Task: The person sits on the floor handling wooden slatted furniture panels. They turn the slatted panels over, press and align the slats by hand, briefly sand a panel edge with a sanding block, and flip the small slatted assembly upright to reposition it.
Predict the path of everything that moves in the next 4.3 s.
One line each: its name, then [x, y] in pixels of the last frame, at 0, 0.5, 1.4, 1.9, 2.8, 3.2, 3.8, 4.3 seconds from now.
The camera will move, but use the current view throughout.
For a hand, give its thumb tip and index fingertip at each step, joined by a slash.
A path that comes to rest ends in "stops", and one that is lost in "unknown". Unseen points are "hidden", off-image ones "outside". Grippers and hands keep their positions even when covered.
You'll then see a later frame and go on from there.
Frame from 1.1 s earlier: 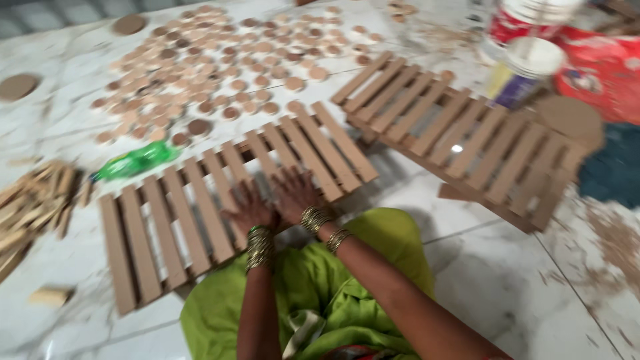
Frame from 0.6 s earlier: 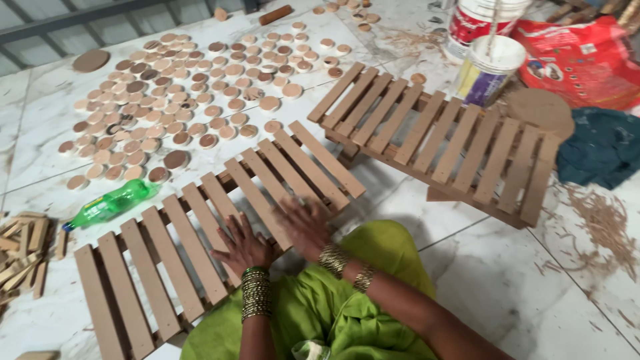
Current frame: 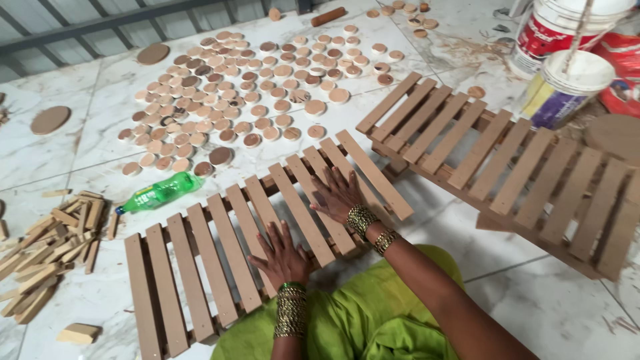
right hand: [311, 207]/[313, 176] [291, 174]/[296, 147] [321, 236]/[322, 202] [304, 208]/[306, 176] [299, 206]/[300, 173] [300, 214]/[301, 179] stops

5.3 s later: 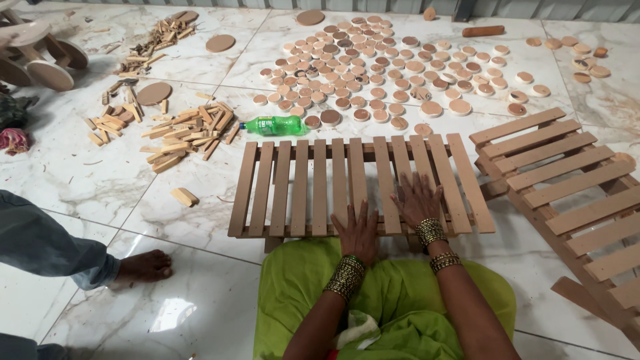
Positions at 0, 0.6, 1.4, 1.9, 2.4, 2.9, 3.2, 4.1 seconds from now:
left hand: [372, 234]/[375, 210] [361, 232]/[374, 211] [367, 228]/[372, 219] [364, 238]/[372, 219] [383, 242]/[375, 217] [313, 220]/[287, 198] [297, 200]/[274, 180] [293, 173]/[272, 155]

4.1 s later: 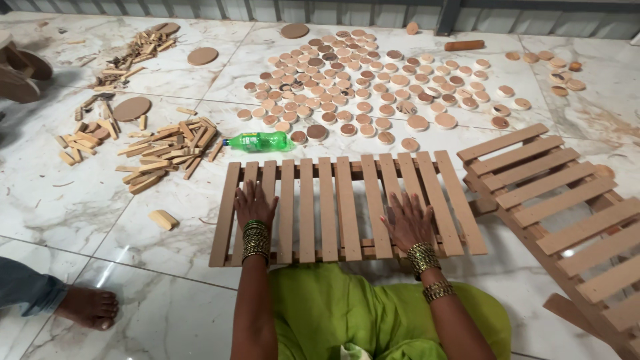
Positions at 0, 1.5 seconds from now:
left hand: [279, 193]/[257, 174] [273, 226]/[259, 204]
right hand: [379, 216]/[392, 188] [375, 177]/[386, 152]

